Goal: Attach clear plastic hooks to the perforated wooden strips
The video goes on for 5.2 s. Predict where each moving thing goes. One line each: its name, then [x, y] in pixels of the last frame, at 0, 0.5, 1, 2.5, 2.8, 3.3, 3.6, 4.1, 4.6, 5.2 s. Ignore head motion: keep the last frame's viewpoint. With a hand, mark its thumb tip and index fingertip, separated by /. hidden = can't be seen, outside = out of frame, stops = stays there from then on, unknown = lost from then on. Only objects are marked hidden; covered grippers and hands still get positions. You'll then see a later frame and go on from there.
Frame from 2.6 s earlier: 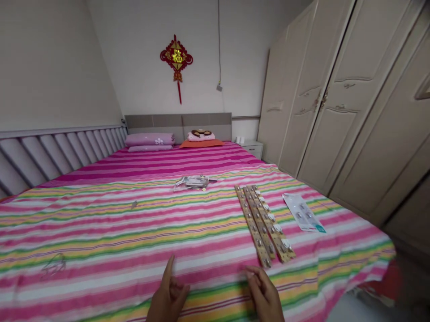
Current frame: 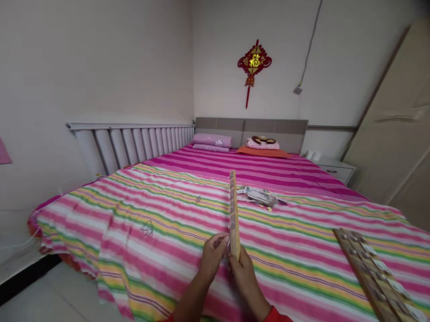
perforated wooden strip: [234, 216] [214, 212] [216, 213] hidden [244, 251] stops
perforated wooden strip: [356, 267] [356, 267] [356, 267] [356, 267] [356, 267] [356, 267] [372, 291] [350, 286] [269, 226] [231, 216]
left hand: [228, 236]/[229, 236] [211, 211]/[210, 207] [203, 203]/[204, 201] [209, 215]/[205, 207] [237, 257]/[235, 246] [300, 304]/[297, 297] [321, 313]/[312, 312] [343, 310]/[329, 303] [270, 248]/[270, 250] [214, 213]/[217, 209]
right hand: [228, 250]/[227, 249] [213, 249]/[212, 245] [218, 256]/[219, 246] unknown

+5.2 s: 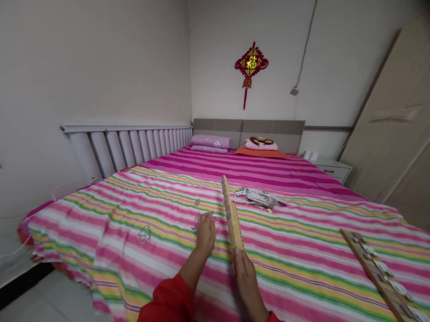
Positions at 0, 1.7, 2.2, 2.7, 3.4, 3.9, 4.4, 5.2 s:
perforated wooden strip: [232, 219] [258, 261] [252, 256] stops
perforated wooden strip: [376, 276] [376, 276] [376, 276] [376, 276] [379, 297] [317, 267] [233, 218] [204, 215]
left hand: [214, 217]/[217, 212] [214, 210]/[213, 206] [239, 270]/[239, 265] [264, 292]/[258, 283] outside [316, 306]/[300, 289] [227, 232]/[233, 239] [197, 202]/[202, 208]
right hand: [236, 248]/[230, 258] [277, 290]/[261, 310] outside outside outside [337, 303]/[306, 297] [238, 246]/[227, 247] [213, 246]/[210, 257]

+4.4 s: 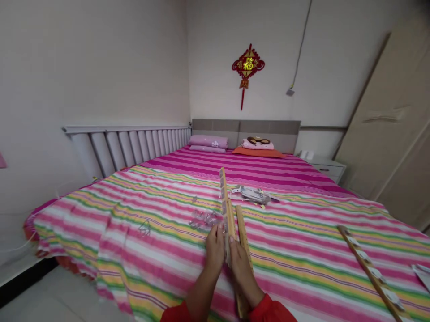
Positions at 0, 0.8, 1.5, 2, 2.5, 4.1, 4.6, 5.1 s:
perforated wooden strip: [227, 213] [200, 210] [199, 220] [228, 236] [267, 258] [265, 250] stops
perforated wooden strip: [371, 271] [371, 271] [371, 271] [371, 271] [371, 271] [336, 266] [248, 210] [229, 212]
left hand: [221, 224]/[226, 231] [193, 198]/[199, 204] [179, 188]/[184, 192] [180, 196]/[183, 200] [227, 233]/[230, 227] [307, 289]/[307, 288] [248, 239]/[250, 237] [224, 221]/[228, 230]
right hand: [230, 236]/[220, 238] [207, 237]/[205, 247] [211, 250]/[210, 261] unknown

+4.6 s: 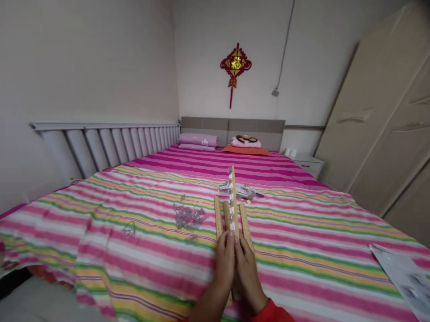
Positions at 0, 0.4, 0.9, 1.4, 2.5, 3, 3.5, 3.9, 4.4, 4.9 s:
perforated wooden strip: [218, 224] [218, 224] [218, 224] [218, 224] [218, 224] [218, 224] [220, 237] stops
perforated wooden strip: [227, 222] [227, 222] [227, 222] [227, 222] [227, 222] [227, 222] [231, 242] [231, 243] stops
perforated wooden strip: [246, 231] [246, 231] [246, 231] [246, 231] [246, 231] [246, 231] [246, 231] [249, 256] [242, 254] [241, 253]
perforated wooden strip: [233, 206] [211, 207] [209, 205] [212, 210] [243, 234] [263, 249] [264, 255] [258, 254] [250, 253] [249, 254]
left hand: [231, 232]/[234, 231] [209, 217]/[214, 226] [207, 197]/[210, 205] [201, 190]/[205, 195] [198, 187]/[202, 192] [230, 247]/[230, 235] [240, 295]/[238, 261] [231, 295]/[236, 266] [232, 299]/[237, 267] [240, 321]/[232, 263]
right hand: [234, 238]/[230, 231] [216, 226]/[211, 222] [213, 230]/[210, 225] [220, 241]/[217, 232] unknown

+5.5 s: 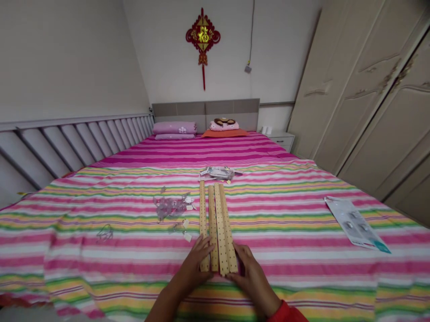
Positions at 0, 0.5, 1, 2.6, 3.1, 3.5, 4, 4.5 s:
left hand: [209, 272]/[215, 245] [219, 276]/[217, 242] [218, 273]/[217, 242] [210, 305]/[223, 271] [181, 230]/[193, 259] [182, 231]/[190, 258] [192, 243]/[184, 229] [196, 240]/[192, 233]
right hand: [231, 273]/[230, 239] [230, 268]/[228, 237] [230, 268]/[229, 237] [288, 318]/[255, 286] [275, 228]/[265, 260] [267, 232]/[262, 264] [230, 243]/[233, 273] [226, 248]/[227, 273]

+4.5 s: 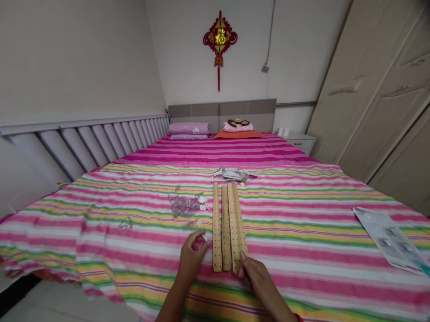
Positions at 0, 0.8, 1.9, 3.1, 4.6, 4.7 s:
small white plastic hook: [204, 237] [242, 275] [247, 259] [246, 255] [245, 260] [245, 260]
left hand: [209, 240]/[205, 232] [233, 262]/[236, 269] [232, 266]/[243, 257] [231, 264]/[244, 255] [203, 231]/[206, 225] [197, 225]/[196, 222]
right hand: [241, 251]/[242, 278] [244, 280]/[244, 280] [252, 264]/[254, 267] [247, 258]/[251, 264] [254, 259]/[247, 248] [251, 258]/[244, 250]

